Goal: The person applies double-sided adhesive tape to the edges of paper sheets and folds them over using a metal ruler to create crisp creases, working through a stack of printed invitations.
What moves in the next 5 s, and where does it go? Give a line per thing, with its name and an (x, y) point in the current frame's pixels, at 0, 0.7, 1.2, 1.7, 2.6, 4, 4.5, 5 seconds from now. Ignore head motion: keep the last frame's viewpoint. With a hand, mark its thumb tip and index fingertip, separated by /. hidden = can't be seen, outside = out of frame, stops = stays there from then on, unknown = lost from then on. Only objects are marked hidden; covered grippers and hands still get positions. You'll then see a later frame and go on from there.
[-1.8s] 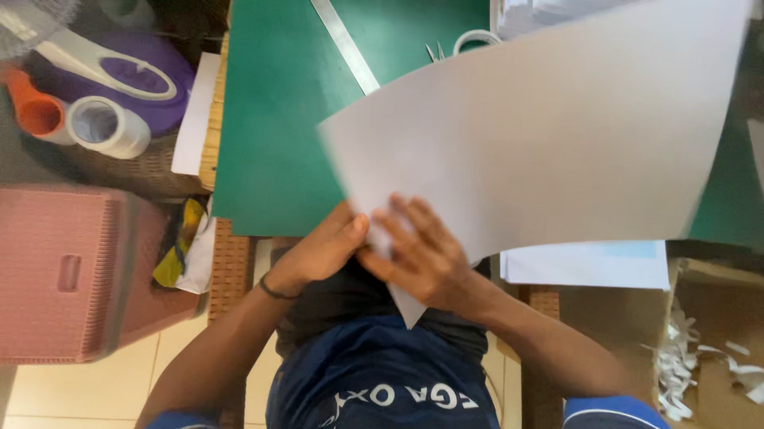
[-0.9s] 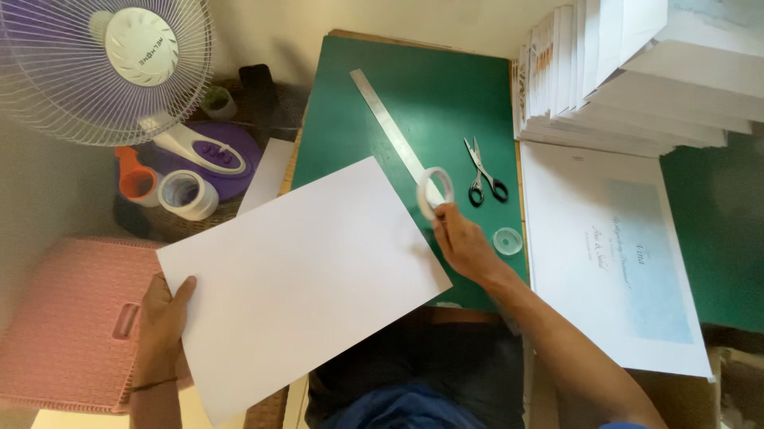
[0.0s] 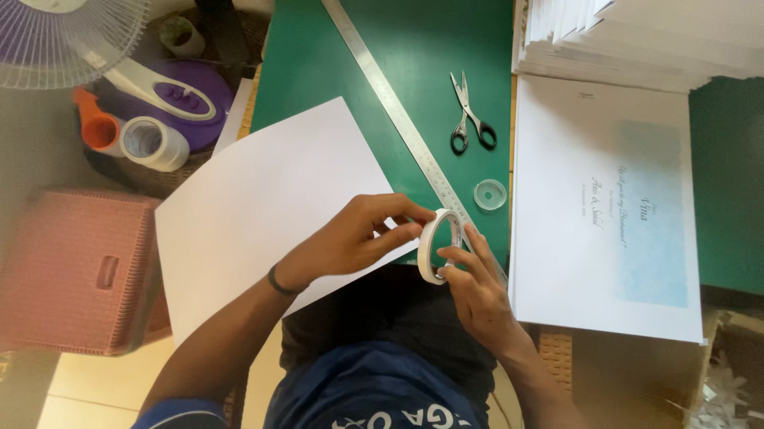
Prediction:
thin white double-sided tape roll: (441, 247) (440, 282) (446, 273) (447, 270) (441, 257) (434, 313) (476, 237) (476, 233)
left hand: (419, 229)/(434, 217) (335, 81)/(331, 83) (334, 81)/(329, 84) (334, 77)/(320, 59) (427, 241)/(428, 229) (431, 283)/(422, 272) (420, 236)/(425, 214) (429, 243)/(429, 220)
right hand: (449, 274)/(447, 271) (439, 277)/(435, 260) (444, 271)/(435, 262) (441, 269)/(432, 261) (466, 178)/(468, 170) (481, 152)/(486, 127) (445, 262)/(441, 246) (448, 259)/(445, 246)

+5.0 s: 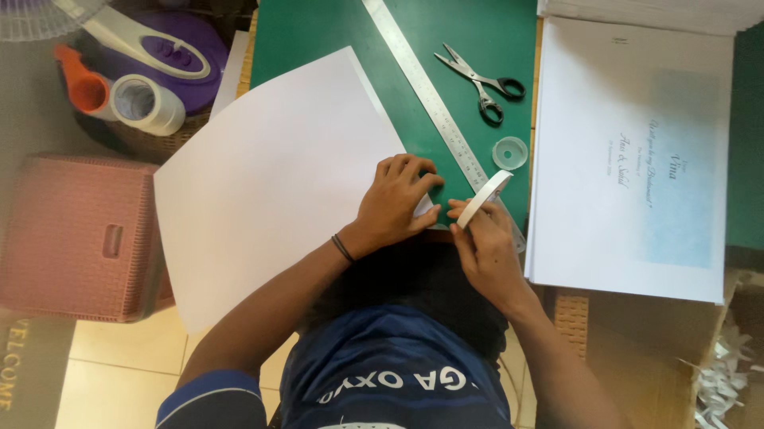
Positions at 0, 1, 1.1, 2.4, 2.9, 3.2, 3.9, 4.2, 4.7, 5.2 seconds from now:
printed invitation sheets (Delen): (292, 185) (297, 186) (295, 179) (303, 178) (307, 183) (293, 185) (294, 173) (292, 174) (288, 171) (286, 170)
thin white double-sided tape roll: (483, 199) (440, 233) (441, 246) (447, 228) (462, 235) (439, 232) (453, 195) (450, 192) (450, 194) (442, 196)
black-handled scissors: (480, 82) (480, 82) (480, 82) (480, 82) (480, 82) (480, 82) (496, 81) (505, 87) (485, 179) (508, 101)
left hand: (435, 212)/(435, 187) (348, 77)/(354, 82) (333, 48)/(335, 51) (342, 37)/(334, 34) (439, 247)/(446, 216) (437, 211)/(439, 203) (445, 175)/(439, 192) (442, 170)/(437, 187) (443, 170)/(433, 178) (437, 171)/(432, 178)
right hand: (454, 228)/(452, 214) (433, 258)/(439, 220) (438, 247)/(443, 222) (443, 240)/(435, 221) (449, 243)/(447, 226) (461, 210)/(453, 197) (521, 107)/(512, 72) (524, 113)/(521, 80) (528, 182)/(505, 160) (541, 124)/(533, 89)

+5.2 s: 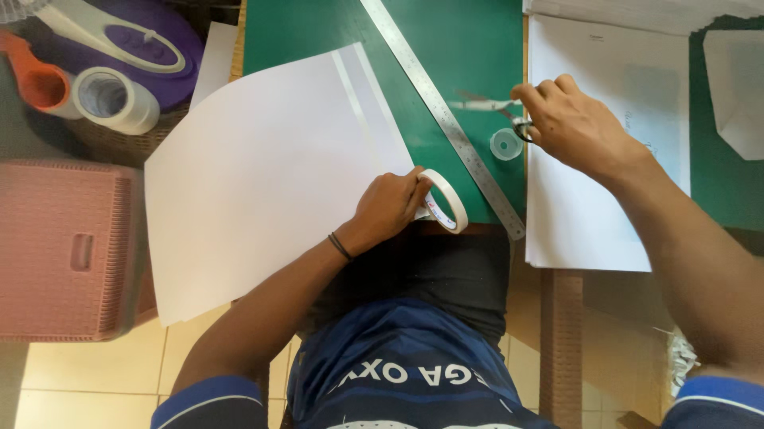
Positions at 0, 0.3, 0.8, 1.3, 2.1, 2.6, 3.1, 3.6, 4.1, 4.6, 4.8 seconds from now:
printed invitation sheets (Delen): (277, 179) (293, 188) (282, 187) (287, 178) (292, 114) (313, 170) (403, 141) (451, 149) (474, 181) (502, 207) (502, 224)
thin white double-sided tape roll: (442, 200) (426, 191) (489, 73) (487, 63) stops
black-handled scissors: (501, 108) (482, 68) (526, 59) stops
left hand: (430, 177)/(424, 185) (412, 169)/(420, 168) (412, 206)/(383, 141) (372, 291)/(390, 216) (180, 218)/(193, 220) (189, 250)/(204, 258) (172, 230)/(154, 198) (305, 118)/(246, 70) (264, 145)/(226, 94) (184, 156)/(237, 138) (180, 165)/(228, 141)
right hand: (524, 133)/(516, 101) (468, 121)/(472, 112) (456, 115)/(450, 87) (410, 165)/(398, 143) (534, 249)/(502, 234) (376, 234)/(347, 245) (493, 154)/(475, 141) (593, 145)/(582, 135) (730, 156)/(689, 137) outside/(717, 182) outside/(730, 176)

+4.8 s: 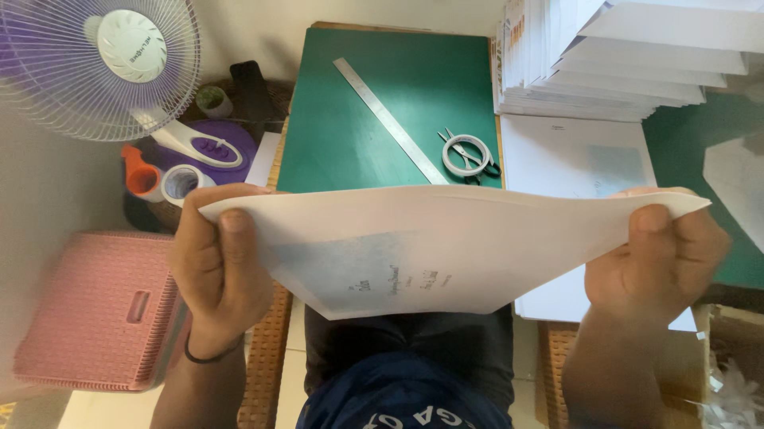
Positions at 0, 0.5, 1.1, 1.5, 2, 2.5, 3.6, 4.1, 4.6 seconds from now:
printed invitation sheets (Delen): (430, 253) (382, 268) (386, 268) (390, 274) (393, 266) (381, 274) (375, 270) stops
left hand: (229, 210)/(257, 203) (272, 138)/(267, 160) (303, 166)/(304, 169) (329, 177)/(324, 167) (329, 191)/(319, 172) (315, 200)/(293, 184) (329, 209)/(294, 184) (335, 204)/(299, 180) (338, 203)/(303, 180)
right hand: (653, 215)/(615, 222) (437, 117)/(447, 136) (358, 153)/(358, 147) (351, 176)/(340, 168) (360, 177)/(366, 175) (370, 193)/(369, 190) (285, 164)/(288, 165) (293, 163)/(295, 163) (292, 169)/(296, 166)

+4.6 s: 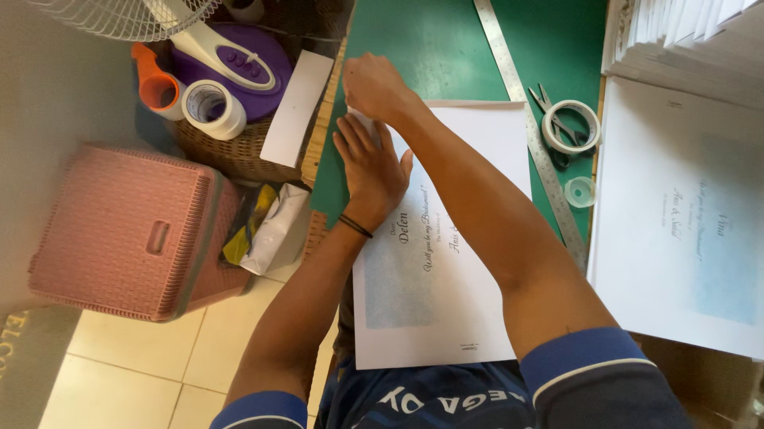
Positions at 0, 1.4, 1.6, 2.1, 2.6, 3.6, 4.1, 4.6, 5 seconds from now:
left hand: (410, 151)/(373, 116) (418, 158)/(398, 119) (417, 156)/(401, 126) (410, 123)/(415, 105) (392, 149)/(364, 115) (403, 154)/(380, 123) stops
right hand: (353, 98)/(360, 95) outside (697, 188)/(700, 178) (418, 134)/(416, 125) (505, 121)/(514, 129) (479, 156)/(502, 134) (484, 156)/(502, 133) (483, 156)/(500, 133) (482, 157)/(503, 139)

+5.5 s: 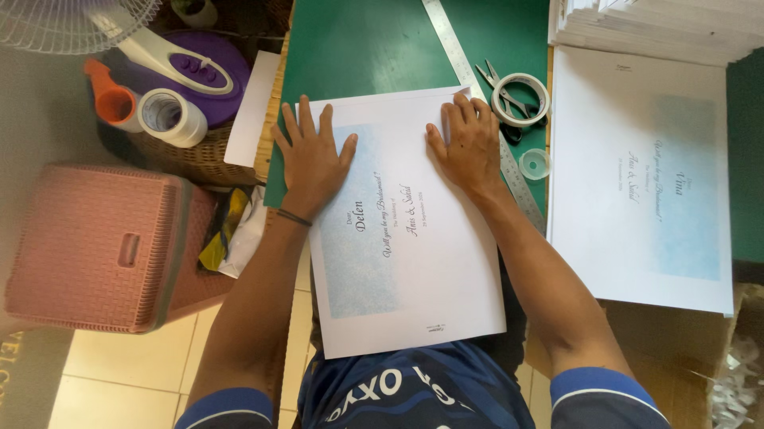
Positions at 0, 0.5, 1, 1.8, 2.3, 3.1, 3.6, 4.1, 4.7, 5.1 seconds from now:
right hand: (430, 130)/(446, 111) (431, 129)/(446, 112) (434, 131)/(445, 114) (434, 133)/(442, 116) (433, 136)/(440, 119) (433, 138)/(440, 123) (433, 140)/(440, 125) stops

